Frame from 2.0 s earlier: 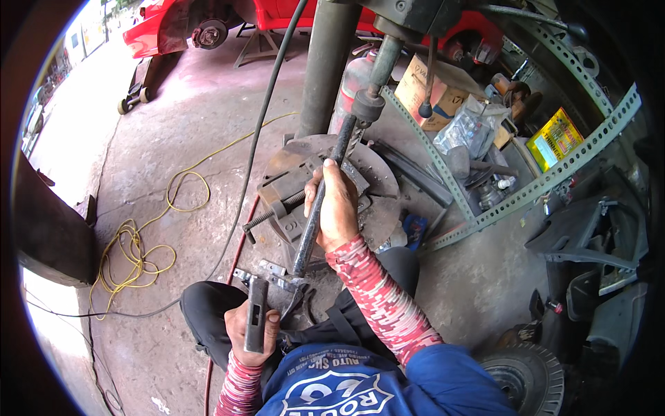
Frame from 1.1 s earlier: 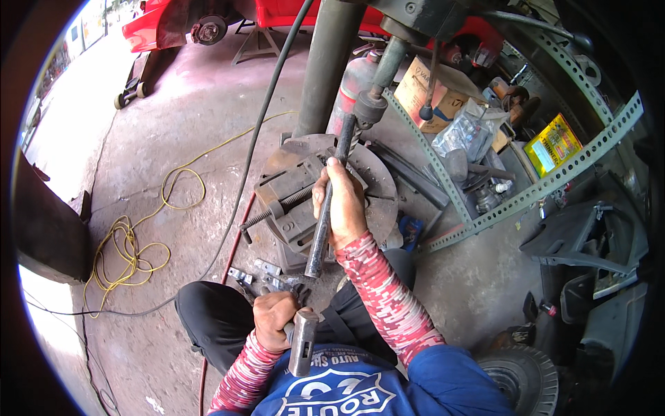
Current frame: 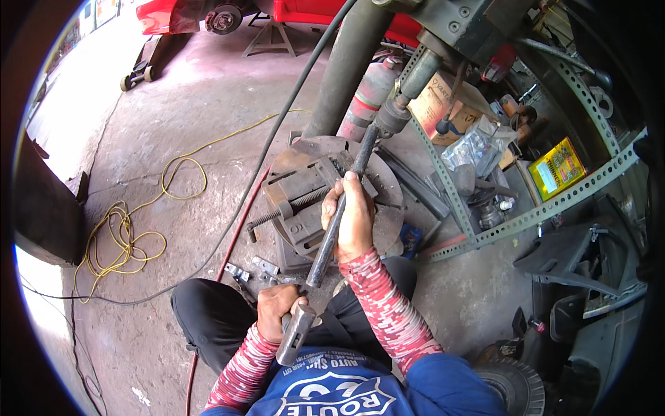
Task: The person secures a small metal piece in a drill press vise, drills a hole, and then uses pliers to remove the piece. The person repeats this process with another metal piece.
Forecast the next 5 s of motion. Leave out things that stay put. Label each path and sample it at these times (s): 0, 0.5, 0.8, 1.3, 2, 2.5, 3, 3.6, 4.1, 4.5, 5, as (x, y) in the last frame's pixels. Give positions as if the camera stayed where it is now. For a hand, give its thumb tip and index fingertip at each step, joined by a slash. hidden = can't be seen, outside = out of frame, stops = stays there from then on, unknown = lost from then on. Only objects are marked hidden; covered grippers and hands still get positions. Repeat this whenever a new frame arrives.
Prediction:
metal hammer: (294, 333) (301, 319) (299, 355) (292, 324) (318, 260) (297, 225) stops
dark steel rod: (342, 206) (348, 206) (343, 202) (345, 218) (410, 284) (393, 204) (385, 218) stops
twist drill bit: (373, 149) (373, 149) (373, 149) (373, 149) (373, 149) (373, 149) (373, 149) (379, 158) (383, 164) (386, 168) (358, 230)
left hand: (310, 301)/(291, 307) (312, 302)/(305, 307) (315, 308)/(304, 309) (303, 308)/(294, 309) (303, 285)/(307, 264) (302, 219)/(305, 200) (316, 215)/(304, 193) (410, 133)/(389, 107) (412, 123)/(395, 106) (350, 104)/(341, 102) (347, 243)/(338, 223)
right hand: (352, 169)/(338, 188) (358, 166)/(343, 183) (360, 164)/(342, 180) (354, 186)/(338, 204) (402, 276)/(404, 284) (384, 204)/(392, 201) (377, 160)/(383, 151) (364, 142)/(367, 141) (366, 146)/(367, 140) (370, 183)/(370, 177) (341, 247)/(335, 238)

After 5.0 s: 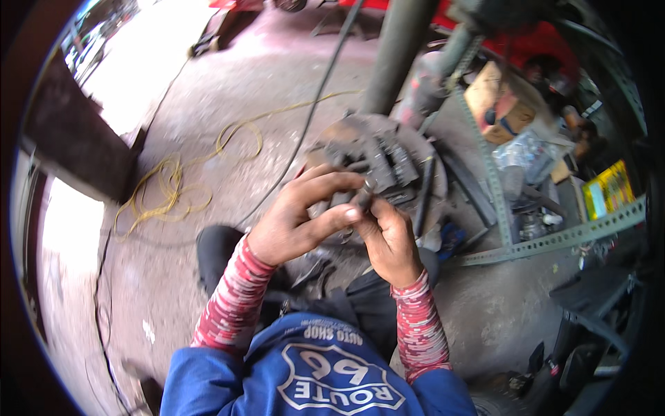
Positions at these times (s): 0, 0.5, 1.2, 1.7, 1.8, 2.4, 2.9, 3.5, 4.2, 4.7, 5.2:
twist drill bit: (366, 194) (194, 263) (288, 281) hidden hidden hidden (295, 291) (337, 264) (336, 262) (329, 251) (331, 251)
left hand: (354, 206)/(353, 188) (179, 269)/(197, 242) (238, 281)/(237, 281) (242, 300)/(242, 299) (236, 289)/(236, 287) (220, 284)/(219, 279) (299, 313)/(299, 301) (274, 241)/(272, 242) (320, 261)/(312, 269) (314, 253)/(308, 258) (317, 244)/(302, 252)
right hand: (353, 213)/(350, 204) (247, 278)/(247, 265) (278, 290)/(277, 273) (309, 298)/(310, 282) (312, 297)/(312, 282) (294, 296)/(288, 291) (302, 277)/(285, 286) (340, 268)/(345, 267) (337, 267)/(347, 271) (332, 258)/(340, 261) (331, 257)/(339, 260)

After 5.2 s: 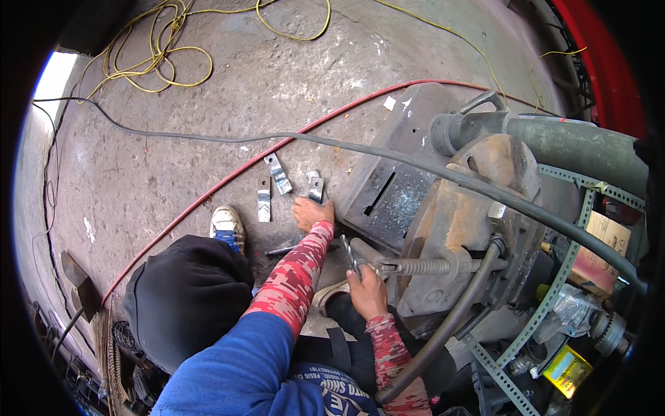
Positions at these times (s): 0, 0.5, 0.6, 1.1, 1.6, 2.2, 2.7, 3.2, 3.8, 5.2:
twist drill bit: (351, 257) (344, 260) (344, 261) (340, 264) (347, 263) (339, 255) (343, 250) (353, 247) (352, 252) (396, 411)
drilled metal bracket: (316, 189) (322, 198) (323, 199) (325, 200) (334, 195) (280, 170) (296, 165) (273, 197) (274, 195) (437, 373)
drilled metal bracket: (313, 177) (313, 177) (313, 177) (313, 177) (330, 198) hidden hidden hidden hidden hidden
drilled metal bracket: (277, 174) (277, 174) (277, 174) (277, 174) (277, 174) (277, 174) (290, 164) (264, 193) (265, 191) hidden
drilled metal bracket: (264, 200) (264, 200) (264, 200) (264, 200) (264, 200) (264, 200) (264, 200) (252, 198) (256, 200) (466, 407)
left hand: (328, 204)/(304, 203) (320, 212)/(304, 202) (321, 212)/(306, 201) (322, 212)/(308, 204) (322, 210)/(315, 204) (287, 179)/(270, 180) (293, 180)/(283, 176) (270, 212)/(249, 211) (281, 210)/(260, 213) (414, 398)/(430, 379)
right hand: (349, 270)/(355, 271) (342, 274)/(352, 276) (342, 275)/(351, 276) (340, 279)/(349, 280) (343, 275)/(352, 279) (334, 270)/(345, 273) (336, 265)/(344, 269) (335, 262)/(343, 267) (335, 265)/(340, 271) (422, 405)/(414, 392)

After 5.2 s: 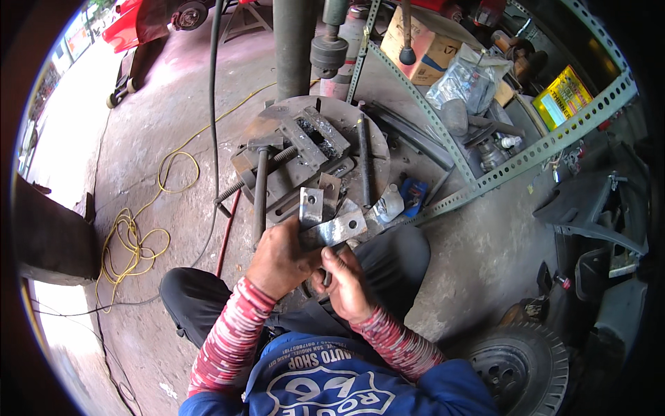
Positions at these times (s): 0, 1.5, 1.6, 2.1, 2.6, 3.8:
drilled metal bracket: (338, 229) (391, 179) (389, 181) (387, 183) (385, 181) (393, 179)
locking pliers: hidden (295, 274) (295, 275) (294, 281) (291, 294) (203, 222)
left hand: (323, 253)/(316, 231) (292, 285)/(289, 286) (287, 283)/(286, 285) (292, 287)/(288, 289) (269, 319)/(275, 312) (229, 229)/(224, 230)
right hand: (326, 249)/(320, 251) (394, 190)/(385, 189) (395, 194)/(385, 193) (389, 192)/(387, 195) (376, 185)/(375, 187) (384, 182)/(385, 183)

